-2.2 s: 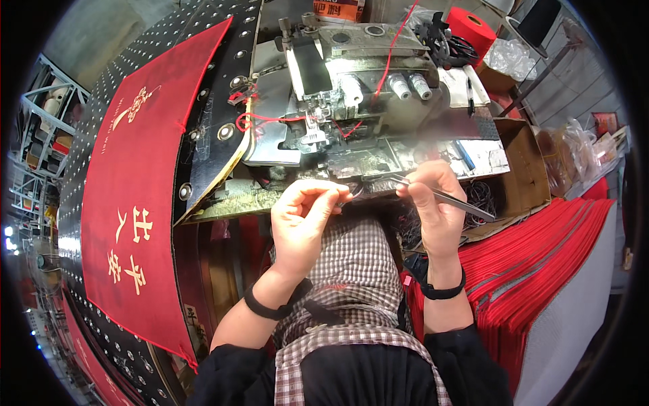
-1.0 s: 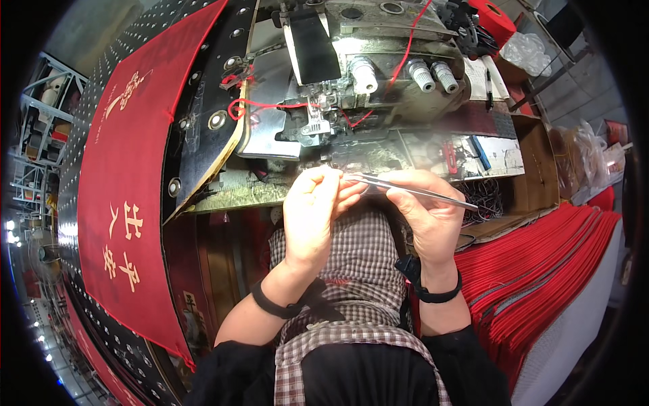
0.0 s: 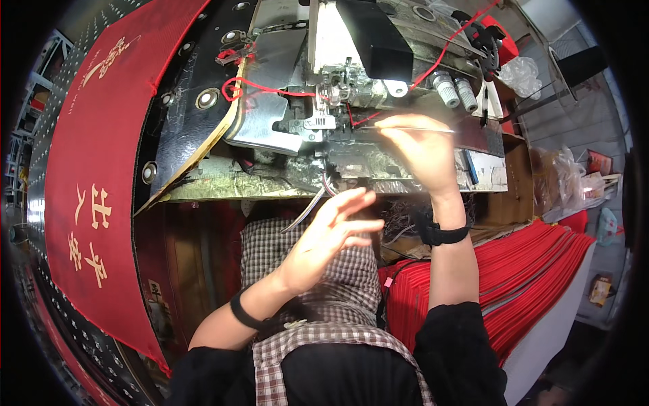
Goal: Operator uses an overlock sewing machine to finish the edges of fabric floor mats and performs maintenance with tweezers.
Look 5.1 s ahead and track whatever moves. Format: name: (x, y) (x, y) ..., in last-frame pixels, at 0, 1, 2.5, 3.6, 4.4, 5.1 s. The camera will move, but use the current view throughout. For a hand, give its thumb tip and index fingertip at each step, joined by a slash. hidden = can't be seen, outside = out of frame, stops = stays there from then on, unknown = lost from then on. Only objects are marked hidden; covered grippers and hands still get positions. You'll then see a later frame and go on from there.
metal tweezers: (408, 128) (401, 130) (399, 134) (418, 143) (410, 150) (404, 140)
left hand: (346, 224)/(358, 188) (293, 227)/(316, 205) unknown
right hand: (389, 130)/(385, 125) (379, 133)/(376, 127) (376, 139)/(373, 126) (404, 147)/(403, 134) (387, 148)/(385, 137) unknown

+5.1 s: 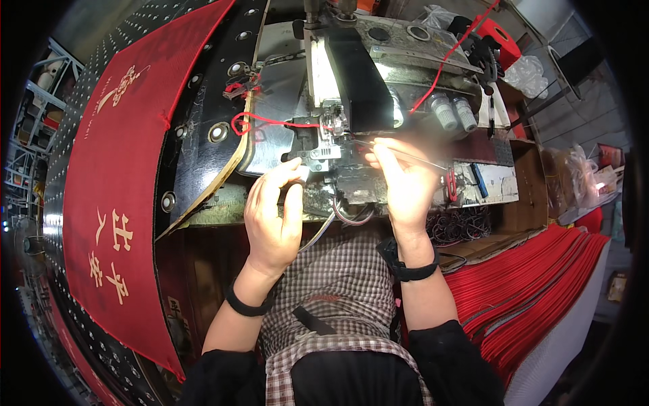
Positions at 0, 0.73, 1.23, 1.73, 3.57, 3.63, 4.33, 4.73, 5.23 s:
metal tweezers: (407, 163) (401, 154) (400, 154) (397, 151) (398, 152) (398, 152) (398, 150) (397, 151) (517, 176)

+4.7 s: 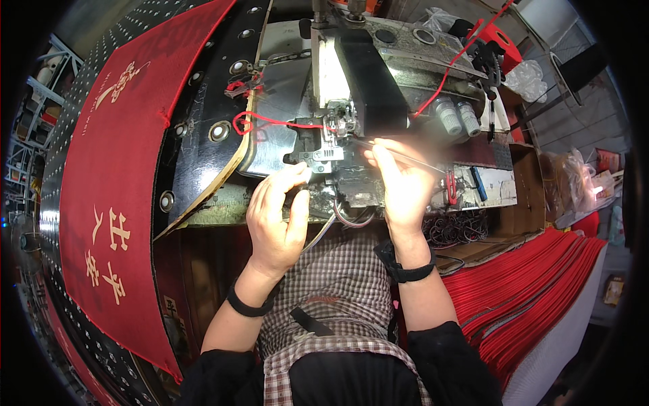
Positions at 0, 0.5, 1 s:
metal tweezers: (400, 153) (517, 180) hidden
left hand: (303, 194)/(302, 177) (298, 193)/(299, 175) (306, 147)/(285, 108)
right hand: (376, 152)/(378, 142) (507, 160)/(501, 146) (485, 115)/(476, 115)

